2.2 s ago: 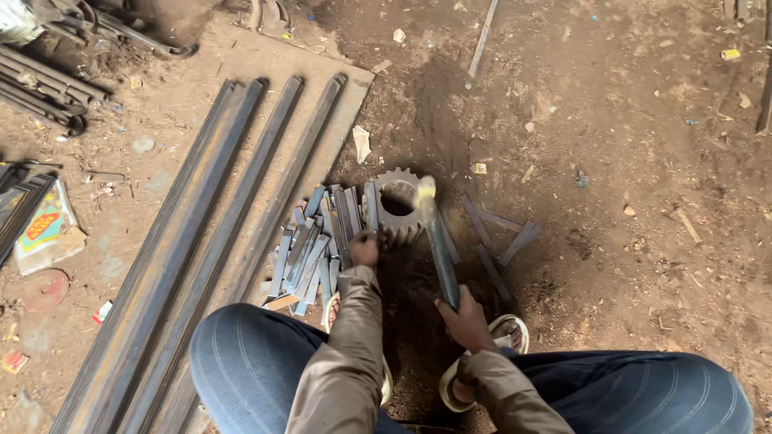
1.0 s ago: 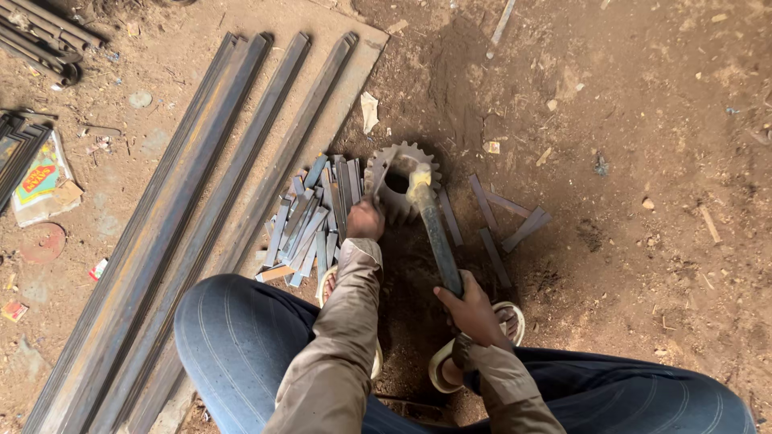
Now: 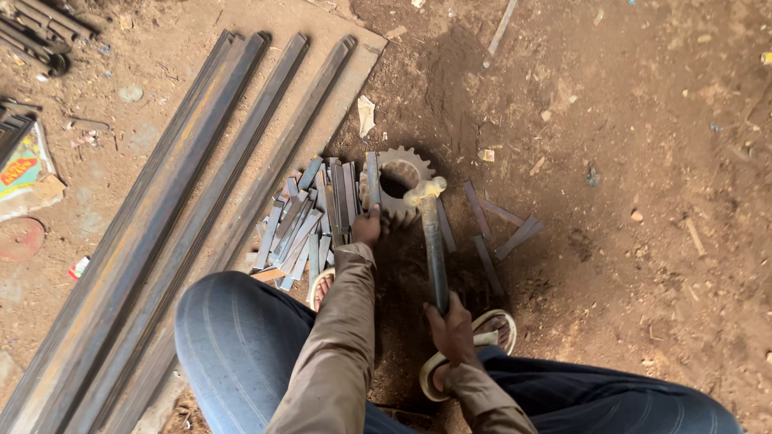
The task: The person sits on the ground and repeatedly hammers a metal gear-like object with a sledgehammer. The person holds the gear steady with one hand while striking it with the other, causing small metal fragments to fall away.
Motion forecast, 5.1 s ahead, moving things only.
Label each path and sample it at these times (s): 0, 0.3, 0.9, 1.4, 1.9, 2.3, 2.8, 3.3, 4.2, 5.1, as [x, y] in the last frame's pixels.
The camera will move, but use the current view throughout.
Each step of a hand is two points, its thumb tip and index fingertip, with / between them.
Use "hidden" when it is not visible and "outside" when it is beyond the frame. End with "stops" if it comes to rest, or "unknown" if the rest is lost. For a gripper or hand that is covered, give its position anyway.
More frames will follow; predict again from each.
ball-peen hammer: [433, 239] [467, 213] [439, 134] [410, 208] [436, 239] [438, 234] [440, 233] [439, 235] [440, 236] [438, 227]
short flat metal strip: [373, 182] [378, 186] [381, 194] [377, 200] [380, 146] [368, 183] [378, 186] [381, 173] [405, 174] [403, 186]
left hand: [376, 206]/[383, 219] [380, 205]/[373, 217] [383, 212]/[377, 225] [377, 222]/[383, 239] [379, 178]/[386, 170] [377, 189]/[394, 206] [383, 196]/[395, 215] [380, 192]/[392, 210] [405, 182]/[411, 190] [401, 205]/[392, 215]
right hand: [427, 302]/[432, 296] [433, 283]/[461, 268] [428, 254]/[453, 224] [420, 271]/[430, 256] [432, 298]/[441, 291] [430, 295]/[440, 289] [430, 294]/[440, 286] [430, 294]/[440, 288] stops

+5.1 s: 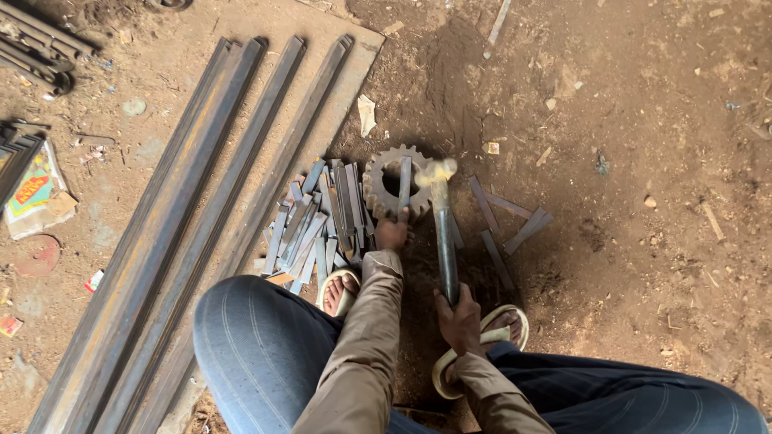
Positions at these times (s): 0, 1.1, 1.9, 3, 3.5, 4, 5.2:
ball-peen hammer: [443, 225] [444, 219] [446, 220] [486, 131] [449, 218] [450, 226] [451, 225]
short flat metal strip: [405, 186] [398, 183] [398, 177] [399, 175] [395, 177] [422, 117] [410, 176]
left hand: [404, 205]/[396, 215] [397, 195]/[406, 209] [393, 205]/[389, 219] [395, 213]/[387, 219] [396, 206]/[381, 208] [401, 159]/[392, 153] [407, 169]/[416, 173]
right hand: [437, 291]/[446, 292] [444, 275]/[452, 270] [442, 274]/[449, 284] [447, 225]/[463, 219] [447, 275]/[456, 281] [449, 280]/[455, 290] [446, 280]/[451, 292]

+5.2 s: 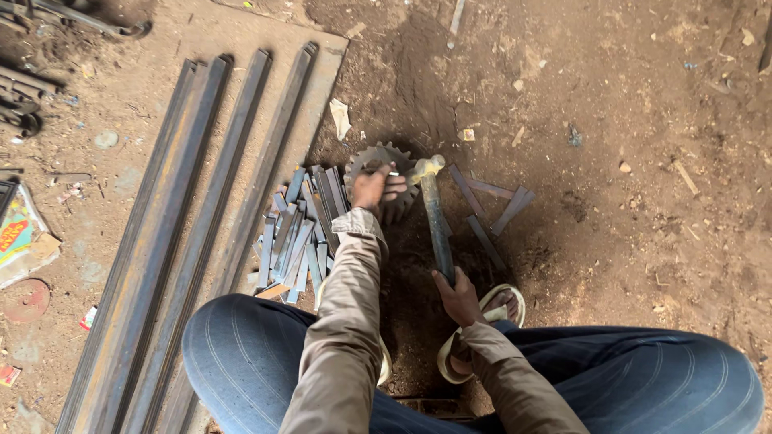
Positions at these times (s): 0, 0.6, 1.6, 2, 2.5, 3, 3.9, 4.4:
ball-peen hammer: [434, 217] [437, 219] [432, 198] [429, 206] [419, 179] [437, 209] [433, 216] [430, 208]
left hand: [385, 168]/[394, 170] [380, 191]/[374, 197] [388, 202]/[381, 209] [384, 196]/[377, 203] [387, 206]/[380, 214] [382, 184]/[389, 194] [381, 188]/[374, 200] [373, 176]/[366, 191]
right hand: [435, 272]/[442, 283] [435, 271]/[443, 280] [433, 269]/[442, 257] [431, 266]/[441, 258] [417, 240]/[432, 238] [441, 266]/[453, 265] [435, 270]/[448, 271] [436, 263]/[447, 266]

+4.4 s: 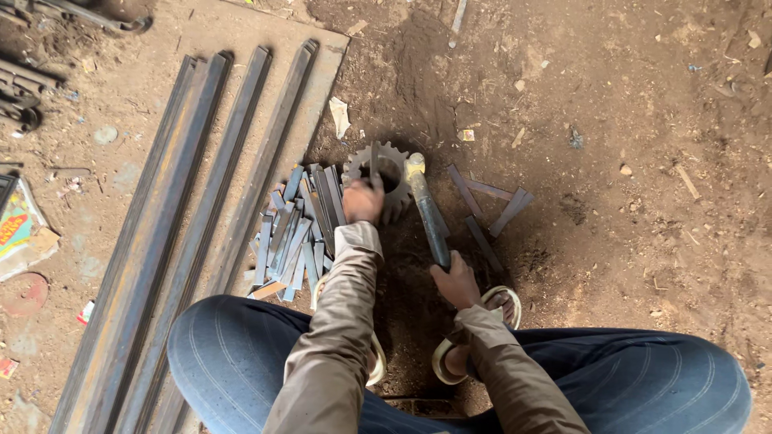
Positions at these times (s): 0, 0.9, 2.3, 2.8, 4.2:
ball-peen hammer: [427, 210] [436, 184] [434, 215] [418, 166] [427, 217]
short flat metal strip: [374, 166] [386, 175] [363, 183] [362, 184] [372, 168]
left hand: [371, 176]/[364, 191] [380, 209]/[373, 212] [361, 202]/[369, 211] [362, 208]/[359, 218] [357, 163]/[386, 182]
right hand: [432, 265]/[443, 268] [434, 255]/[438, 252] [432, 265]/[441, 270] [402, 250]/[411, 241] [428, 271]/[439, 278]

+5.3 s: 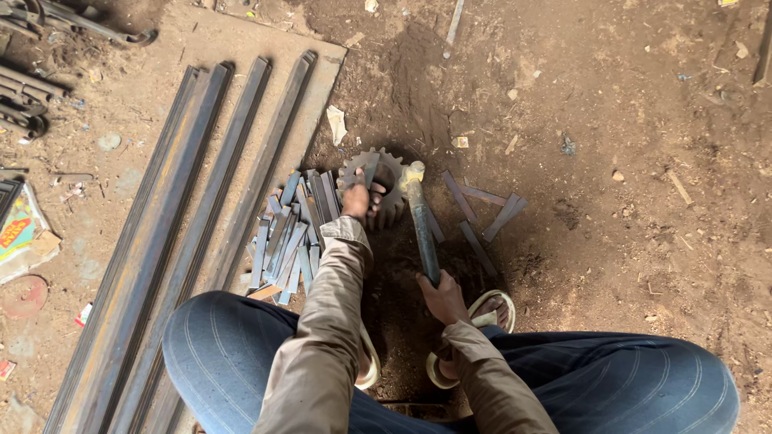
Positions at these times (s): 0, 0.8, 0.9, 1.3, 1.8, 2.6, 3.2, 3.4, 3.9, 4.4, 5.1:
ball-peen hammer: [421, 223] [422, 224] [419, 224] [464, 166] [423, 222] [426, 214] [417, 213] [421, 223] [419, 223] [423, 223] [398, 198]
short flat metal strip: [370, 171] [378, 177] [377, 181] [385, 182] [381, 181] [378, 180] [373, 184] [380, 187] [379, 181] [377, 175] [357, 183]
left hand: [356, 169]/[379, 192] [374, 199]/[372, 215] [372, 209]/[372, 225] [381, 214]/[376, 220] [386, 204]/[383, 216] [377, 209]/[374, 218] [378, 212]/[369, 221] [375, 210]/[363, 219] [375, 195]/[387, 202] [374, 189]/[386, 196] [360, 207]/[361, 223]
right hand: [418, 273]/[426, 283] [421, 276]/[430, 274] [419, 276]/[426, 273] [416, 240]/[426, 235] [425, 278]/[442, 253] [423, 278]/[428, 282] [418, 276]/[429, 263] [421, 281]/[434, 270] [418, 279]/[428, 271] [419, 284]/[434, 270] [394, 269]/[410, 244]

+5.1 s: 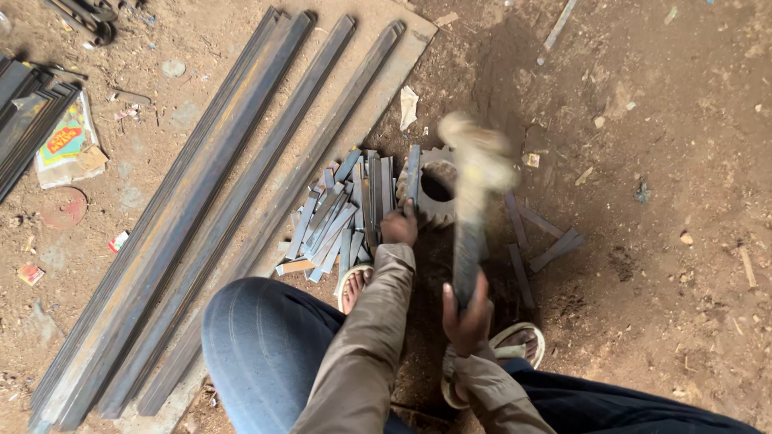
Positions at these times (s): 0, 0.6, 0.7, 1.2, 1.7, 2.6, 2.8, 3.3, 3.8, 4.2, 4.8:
ball-peen hammer: [470, 211] [465, 171] [437, 200] [467, 256] [468, 262] [465, 253] [465, 254] [467, 254] [467, 254] [467, 253] [501, 222]
short flat metal strip: [413, 175] [409, 197] [410, 198] [422, 171] [425, 176] [415, 181] [410, 190] [403, 187] [430, 173] stops
left hand: [411, 201]/[406, 217] [408, 218]/[399, 235] [410, 219]/[400, 237] [422, 196]/[422, 186] [438, 185]/[450, 189] [415, 182]/[419, 203] [420, 200]/[426, 222] [393, 207]/[395, 211] [422, 178]/[437, 184] [435, 175]/[441, 186] [425, 202]/[415, 212]
right hand: [450, 285]/[471, 262] [443, 265]/[465, 241] [433, 268]/[452, 246] [462, 324]/[477, 302] [462, 325]/[474, 304] [455, 317]/[464, 309] [454, 319]/[465, 312] [456, 319]/[465, 311] [455, 320]/[464, 318] [457, 320]/[467, 315] [479, 303]/[485, 300]

